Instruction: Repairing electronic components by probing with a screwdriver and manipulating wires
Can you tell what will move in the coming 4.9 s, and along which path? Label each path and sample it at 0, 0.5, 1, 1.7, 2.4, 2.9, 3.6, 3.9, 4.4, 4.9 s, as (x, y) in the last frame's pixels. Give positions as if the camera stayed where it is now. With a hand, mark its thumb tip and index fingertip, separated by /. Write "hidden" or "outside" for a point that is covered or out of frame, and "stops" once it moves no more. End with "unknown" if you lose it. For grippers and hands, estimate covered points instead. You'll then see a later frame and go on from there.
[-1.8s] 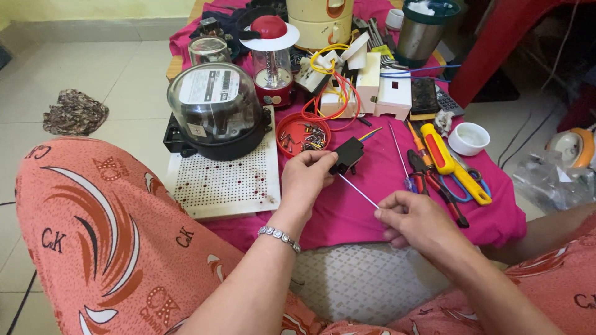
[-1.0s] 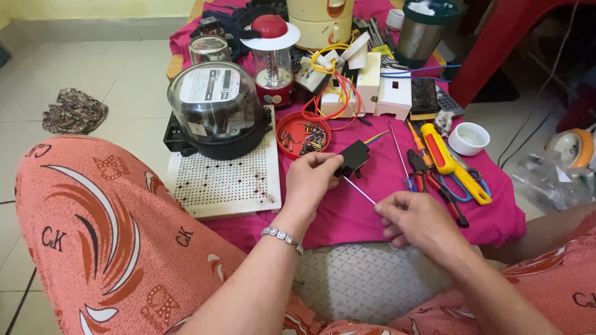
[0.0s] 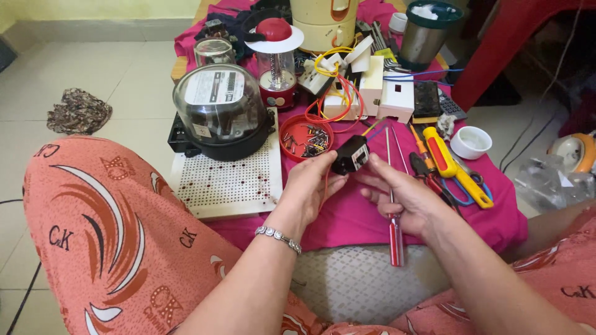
black circuit breaker with wires: (351, 155) (350, 168) (352, 169) (362, 162) (359, 158) stops
left hand: (335, 153)/(331, 159) (336, 163)/(331, 169) (337, 160)/(334, 169) (353, 168)/(353, 173) (336, 164)/(320, 155) (330, 160)/(329, 147) (323, 155)/(321, 145) (327, 160)/(303, 137) (328, 160)/(306, 138) (329, 164)/(313, 144)
right hand: (367, 153)/(361, 167) (364, 161)/(359, 174) (371, 164)/(365, 171) (374, 158)/(364, 168) (380, 153)/(366, 167) (382, 153)/(367, 168) (378, 153)/(367, 171) stops

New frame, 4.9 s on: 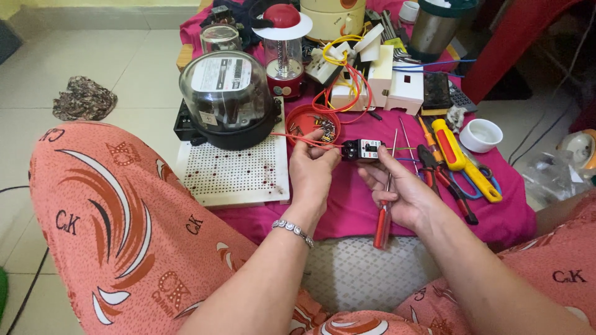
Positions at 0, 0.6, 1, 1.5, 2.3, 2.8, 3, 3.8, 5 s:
black circuit breaker with wires: (362, 150) (362, 149) (361, 151) (359, 151) (350, 146) (346, 144) (342, 140) stops
red-handled screwdriver: (387, 189) (387, 188) (387, 189) (386, 188) (381, 190) (391, 172) (400, 184) (395, 212) (394, 211)
left hand: (335, 153)/(319, 133) (332, 139)/(332, 149) (329, 146)/(336, 155) (334, 148)/(339, 154) (328, 147)/(328, 149) (324, 145)/(324, 145) (322, 140)/(322, 139) (318, 142)/(319, 143) (317, 144)/(317, 139)
right hand: (382, 143)/(377, 161) (381, 144)/(376, 161) (381, 145)/(373, 160) (379, 146)/(369, 158) (371, 149)/(364, 159) (384, 158)/(376, 146) (387, 171)/(383, 158) (398, 220)/(386, 201) (389, 219)/(382, 189)

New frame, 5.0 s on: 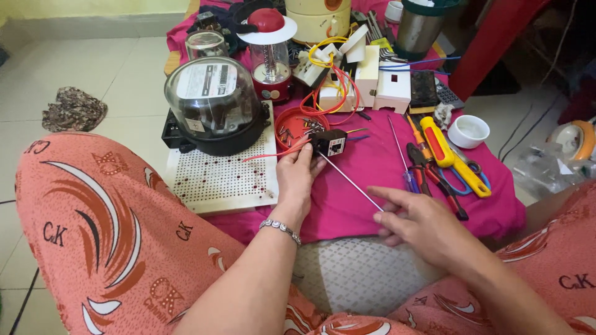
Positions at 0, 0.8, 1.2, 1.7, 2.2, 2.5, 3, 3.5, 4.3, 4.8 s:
red-handled screwdriver: (384, 211) (385, 206) (383, 209) (385, 206) (382, 203) (385, 199) (383, 201) (383, 200) (377, 203) (378, 205)
right hand: (379, 219)/(371, 190) (387, 223)/(375, 193) (383, 218)/(373, 191) (385, 217)/(379, 193) (380, 208)/(375, 199) (392, 205)/(384, 203) (392, 210)/(384, 204) (391, 203)/(383, 202) (383, 203)/(375, 203) (393, 197)/(377, 203)

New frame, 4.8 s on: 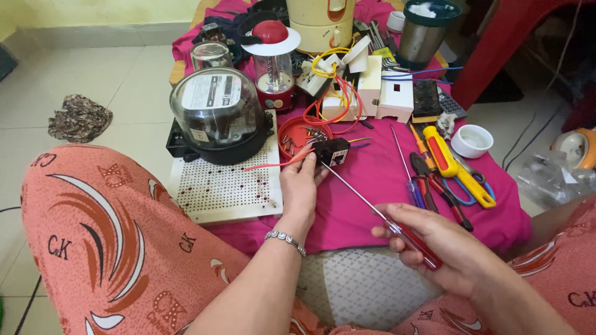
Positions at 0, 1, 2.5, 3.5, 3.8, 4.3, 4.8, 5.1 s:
right hand: (395, 207)/(380, 213) (379, 224)/(368, 208) (376, 228)/(372, 219) (375, 222)/(369, 217) (377, 225)/(372, 217) (387, 213)/(370, 216) (383, 217)/(367, 210) (391, 208)/(372, 217)

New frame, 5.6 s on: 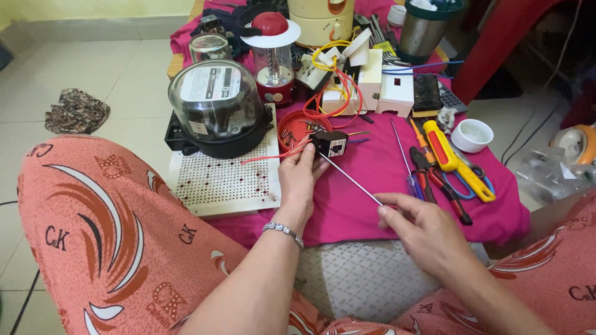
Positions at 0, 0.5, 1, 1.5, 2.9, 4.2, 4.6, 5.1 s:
black circuit breaker with wires: (330, 143) (332, 147) (332, 145) (333, 146) (335, 146) (317, 131) (323, 126) (347, 141)
red-handled screwdriver: (383, 207) (379, 210) (374, 209) (375, 210) (373, 212) (383, 194) (355, 149) (355, 149)
left hand: (309, 147)/(316, 143) (312, 149)/(316, 141) (313, 148)/(315, 139) (313, 146)/(317, 139) (314, 144)/(321, 144) (289, 129)/(297, 136) (292, 126)/(300, 137) (296, 132)/(309, 136)
right hand: (384, 213)/(376, 201) (392, 209)/(373, 208) (380, 211)/(364, 198) (386, 212)/(364, 200) (384, 210)/(357, 202) (378, 206)/(382, 192) (349, 136)/(366, 135) (371, 134)/(363, 145)

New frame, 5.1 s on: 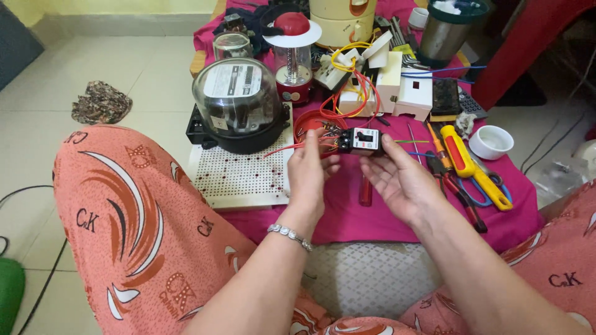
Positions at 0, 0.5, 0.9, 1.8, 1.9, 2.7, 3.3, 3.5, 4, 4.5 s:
black circuit breaker with wires: (361, 140) (351, 145) (368, 134) (326, 128) (324, 126) (330, 153) (333, 147) (349, 131) (351, 133) (341, 128)
left hand: (311, 129)/(324, 134) (298, 130)/(315, 135) (322, 127)/(322, 130) (321, 114)/(308, 113) (317, 117)/(300, 116) (312, 118)/(317, 114) (309, 114)/(309, 111) (315, 114)/(329, 116) (354, 135)/(337, 120) (342, 128)/(326, 115)
right hand: (386, 134)/(377, 145) (375, 141)/(372, 149) (391, 137)/(380, 146) (367, 142)/(351, 146) (360, 148)/(348, 152) (349, 182)/(342, 187) (347, 184)/(341, 178) (352, 171)/(346, 163) (352, 171)/(347, 164) (352, 174)/(344, 173)

